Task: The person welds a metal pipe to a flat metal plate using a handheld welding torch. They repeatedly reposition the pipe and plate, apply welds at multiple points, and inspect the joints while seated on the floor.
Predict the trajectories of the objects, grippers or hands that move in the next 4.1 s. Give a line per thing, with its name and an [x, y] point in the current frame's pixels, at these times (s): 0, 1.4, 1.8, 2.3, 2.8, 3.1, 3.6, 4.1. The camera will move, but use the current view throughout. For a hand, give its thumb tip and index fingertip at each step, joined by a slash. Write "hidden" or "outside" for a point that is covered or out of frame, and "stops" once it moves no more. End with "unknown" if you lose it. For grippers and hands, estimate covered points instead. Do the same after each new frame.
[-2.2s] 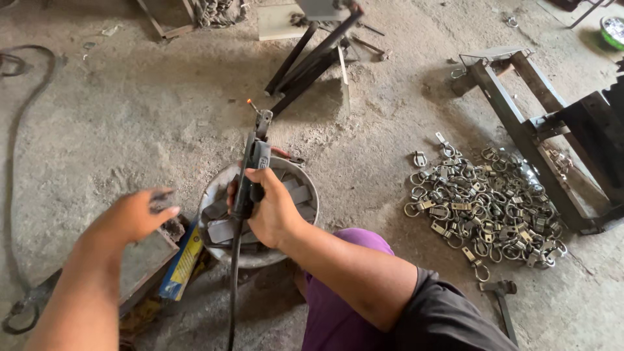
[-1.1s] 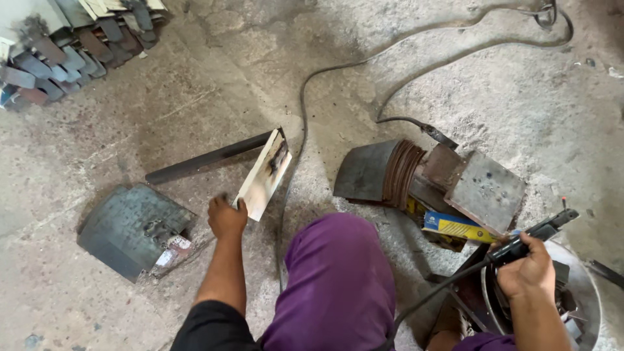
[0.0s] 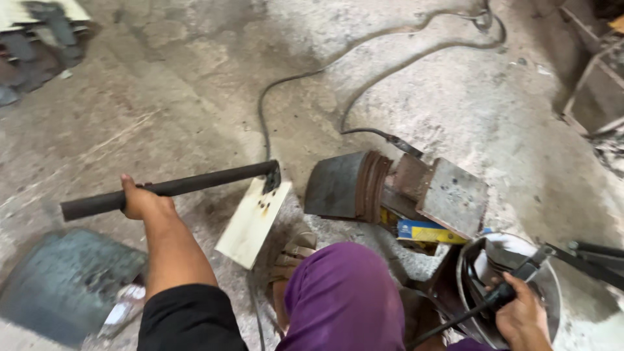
black welding electrode holder: [515, 281] [521, 292] [483, 237] [464, 214] [443, 188] [437, 188] [440, 192] [444, 197]
dark pipe with attached white metal plate: [259, 207] [487, 213] [465, 206] [423, 189] [433, 198] [422, 203] stops
left hand: [120, 172]/[127, 181] [557, 252]/[590, 251] [512, 224]/[530, 187] [385, 241]/[372, 230] [402, 250]/[385, 244] [398, 255]/[385, 249] [402, 260]/[390, 255] [387, 267]/[375, 258]
right hand: [506, 270]/[505, 270] [510, 297]/[506, 290] [480, 239]/[472, 238] [466, 221]/[462, 209] [438, 205]/[447, 186] [432, 205]/[442, 187] [436, 201]/[444, 190] [439, 205]/[453, 188]

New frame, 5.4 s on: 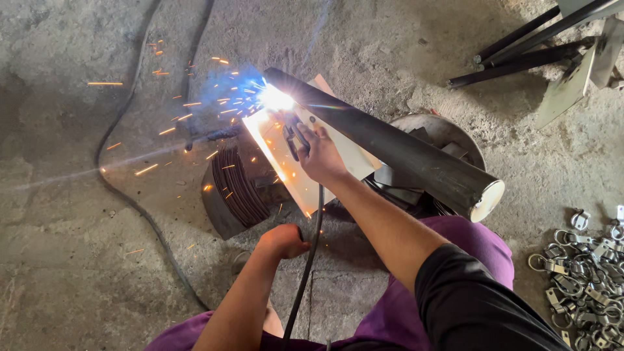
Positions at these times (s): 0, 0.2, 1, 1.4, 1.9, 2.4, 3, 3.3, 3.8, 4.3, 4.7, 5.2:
black welding electrode holder: [294, 133] [295, 133] [296, 130] [294, 128] [285, 149] [335, 164] [327, 197] [359, 187] [369, 186] [366, 189] [377, 167] [375, 169]
thin welding rod: hidden hidden hidden hidden hidden hidden [270, 194] [226, 214] [273, 207] [310, 202] [301, 189] [319, 199]
left hand: [309, 248]/[300, 244] [309, 248]/[299, 245] [300, 225]/[286, 205] [289, 221]/[274, 199] [300, 200]/[283, 186] [299, 197]/[290, 198] [219, 250]/[219, 244] [200, 192]/[194, 189] [290, 250]/[288, 263] [302, 228]/[296, 230] [274, 234]/[272, 225] [282, 239]/[283, 222]
right hand: [303, 148]/[302, 125] [303, 147]/[301, 124] [304, 148]/[301, 126] [304, 147]/[301, 125] [306, 160]/[299, 142] [353, 159]/[329, 170] [334, 216]/[331, 183] [366, 205]/[373, 172] [373, 204]/[383, 178] [368, 202]/[382, 177] [377, 191]/[382, 171] [378, 192]/[376, 178]

